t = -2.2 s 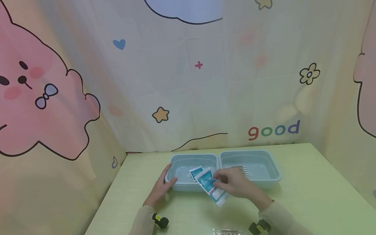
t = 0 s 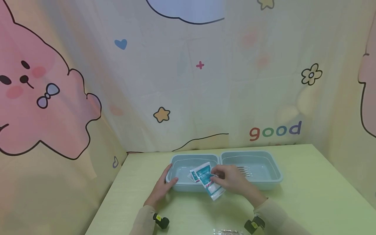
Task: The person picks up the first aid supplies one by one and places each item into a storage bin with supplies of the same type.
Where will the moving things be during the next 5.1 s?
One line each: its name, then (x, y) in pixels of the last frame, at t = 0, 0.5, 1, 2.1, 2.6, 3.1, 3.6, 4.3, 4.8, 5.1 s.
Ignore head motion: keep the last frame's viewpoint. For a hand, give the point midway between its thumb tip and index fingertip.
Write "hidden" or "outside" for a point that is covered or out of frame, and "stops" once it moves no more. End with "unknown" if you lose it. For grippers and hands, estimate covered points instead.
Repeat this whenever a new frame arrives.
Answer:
teal and white wipe packets: (209, 181) (208, 179) (208, 177) (207, 171) (206, 171) (205, 170) (205, 170) (202, 176) stops
right hand: (211, 174) (210, 172) (210, 171) (209, 165) (208, 164) (208, 162) (208, 162) (210, 162) (224, 157) (231, 156)

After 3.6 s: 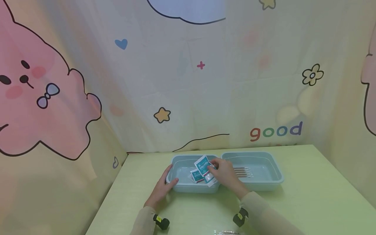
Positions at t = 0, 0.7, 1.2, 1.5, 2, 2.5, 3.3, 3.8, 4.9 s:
right hand: (209, 162) (211, 163) (225, 158) (232, 157) (240, 155) (255, 154) (268, 155) (268, 158) (268, 159)

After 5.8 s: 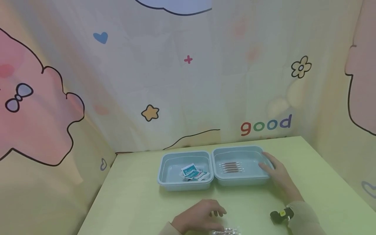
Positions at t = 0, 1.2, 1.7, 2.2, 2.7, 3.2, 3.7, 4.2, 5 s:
small strip of wrapped cotton swabs: (226, 232) (225, 227) (222, 219) (221, 218) (218, 214) (218, 211) (218, 207) (219, 204) (219, 199)
left hand: (225, 214) (226, 223) (221, 214) (218, 210) (217, 209) (217, 205) (218, 200) (219, 198) (218, 194)

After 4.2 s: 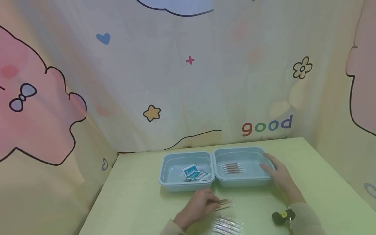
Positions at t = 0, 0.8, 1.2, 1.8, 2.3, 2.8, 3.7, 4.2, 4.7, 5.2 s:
small strip of wrapped cotton swabs: (220, 205) (221, 200) (221, 199) (223, 197) (223, 195) (223, 191) (224, 189) (225, 186) (225, 186) (224, 182)
left hand: (220, 199) (219, 195) (220, 194) (221, 192) (221, 190) (221, 187) (221, 185) (223, 183) (223, 181) (222, 178)

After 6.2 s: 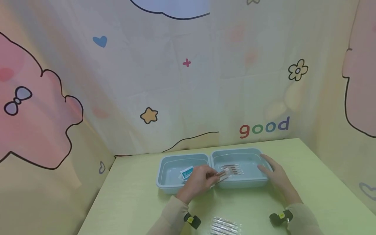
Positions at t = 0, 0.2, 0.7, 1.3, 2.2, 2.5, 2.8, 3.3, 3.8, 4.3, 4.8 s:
small strip of wrapped cotton swabs: (221, 176) (221, 174) (222, 172) (222, 170) (221, 167) (221, 166) (223, 165) (233, 172) stops
left hand: (219, 173) (219, 172) (221, 169) (221, 168) (220, 165) (220, 164) (222, 165) (222, 164) (221, 164) (221, 167) (222, 170)

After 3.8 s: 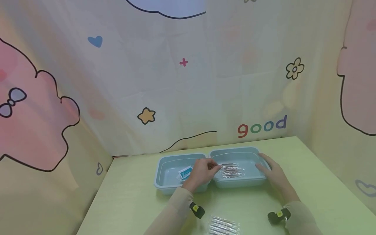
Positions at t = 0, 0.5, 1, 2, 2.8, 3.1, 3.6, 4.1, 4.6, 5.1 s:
left hand: (219, 164) (220, 167) (220, 169) (218, 175) (218, 184) (218, 186) (217, 188) (216, 191) (215, 194) (215, 197)

